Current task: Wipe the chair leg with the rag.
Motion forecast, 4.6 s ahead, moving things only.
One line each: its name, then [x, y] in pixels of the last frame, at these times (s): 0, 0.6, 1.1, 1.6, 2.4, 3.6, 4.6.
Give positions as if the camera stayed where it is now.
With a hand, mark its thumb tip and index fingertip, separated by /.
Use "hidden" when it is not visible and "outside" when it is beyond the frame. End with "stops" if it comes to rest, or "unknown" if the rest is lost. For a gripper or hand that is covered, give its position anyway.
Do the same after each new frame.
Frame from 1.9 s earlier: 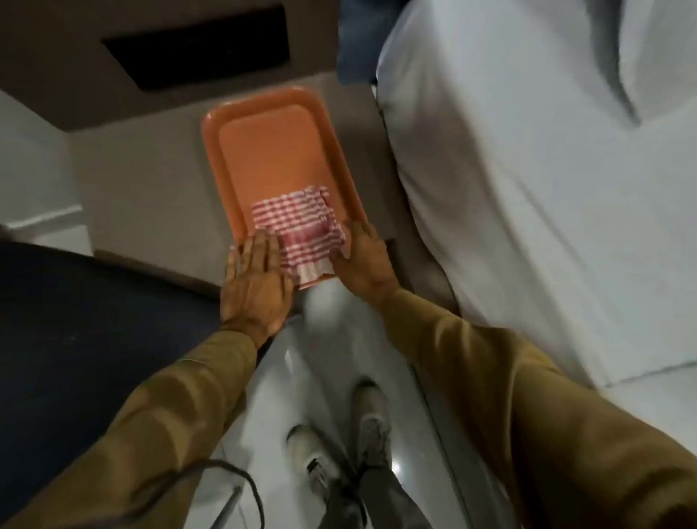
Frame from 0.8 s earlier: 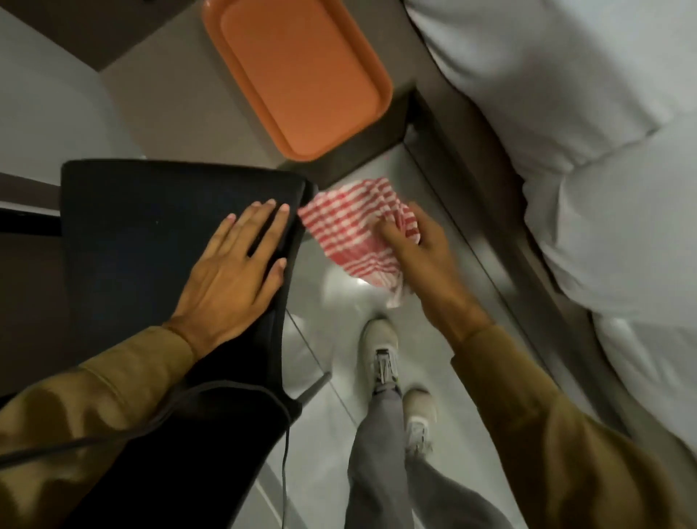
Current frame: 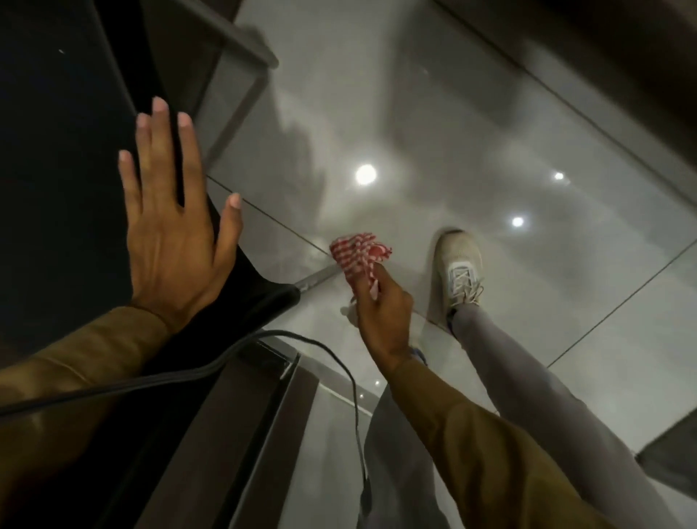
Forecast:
red and white checkered rag: [360, 260] [310, 264] [297, 269] [332, 259] [308, 267] [332, 254] [309, 264]
left hand: [228, 188]/[173, 115] [231, 187]/[163, 134] [229, 186]/[169, 128] [229, 186]/[162, 131] [230, 187]/[163, 126] [228, 189]/[171, 125] [230, 189]/[171, 125]
right hand: [361, 269]/[355, 270] [314, 290]/[309, 279] [300, 306]/[295, 291] [327, 279]/[327, 265] [307, 291]/[291, 293] [330, 271]/[327, 262] [308, 296]/[304, 272]

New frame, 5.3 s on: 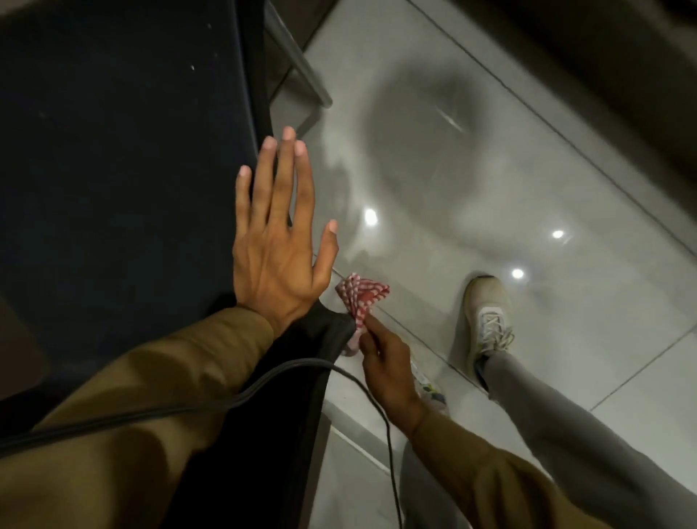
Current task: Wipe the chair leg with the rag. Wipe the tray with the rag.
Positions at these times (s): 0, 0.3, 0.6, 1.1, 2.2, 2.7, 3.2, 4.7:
red and white checkered rag: [360, 299] [373, 268] [402, 158] outside outside [283, 5] [309, 39] [286, 20]
left hand: [328, 213]/[291, 143] [305, 171]/[261, 84] outside outside outside outside outside outside
right hand: [367, 333]/[359, 317] [385, 287]/[371, 280] [410, 179]/[406, 168] [378, 13]/outside [281, 38]/[280, 22] [291, 42]/[284, 27] [305, 51]/[301, 53] [301, 49]/[288, 34]

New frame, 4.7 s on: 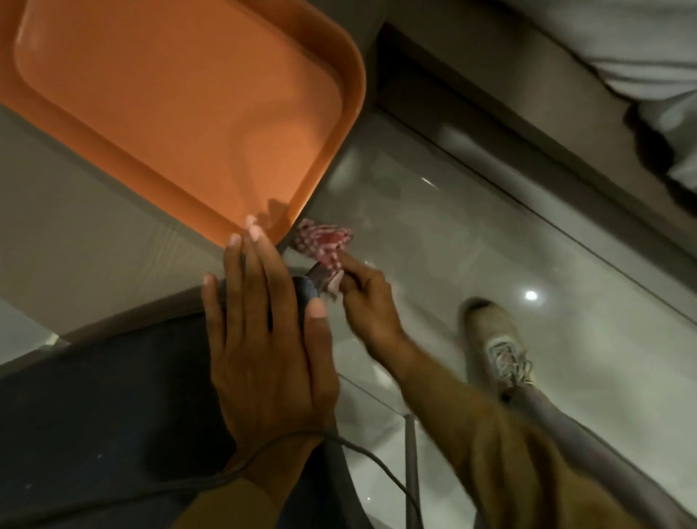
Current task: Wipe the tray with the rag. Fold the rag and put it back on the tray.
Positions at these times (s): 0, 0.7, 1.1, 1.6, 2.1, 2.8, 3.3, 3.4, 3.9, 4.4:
red and white checkered rag: [325, 248] [331, 239] [323, 259] [403, 234] [373, 187] [267, 127] [237, 108] [243, 107] [218, 100] [211, 111]
left hand: [306, 300]/[254, 238] [311, 295]/[261, 235] [307, 295]/[262, 233] [257, 256]/[254, 208] [280, 179]/[239, 170] [272, 169]/[209, 134] [250, 159]/[179, 139] [207, 158]/[145, 148] [173, 156]/[169, 164] [175, 166]/[152, 153]
right hand: [343, 279]/[326, 256] [343, 270]/[328, 249] [339, 283]/[323, 266] [467, 228]/[399, 190] [377, 76]/[329, 34] [262, 80]/[230, 31] [182, 0]/outside [324, 7]/[321, 17] outside outside

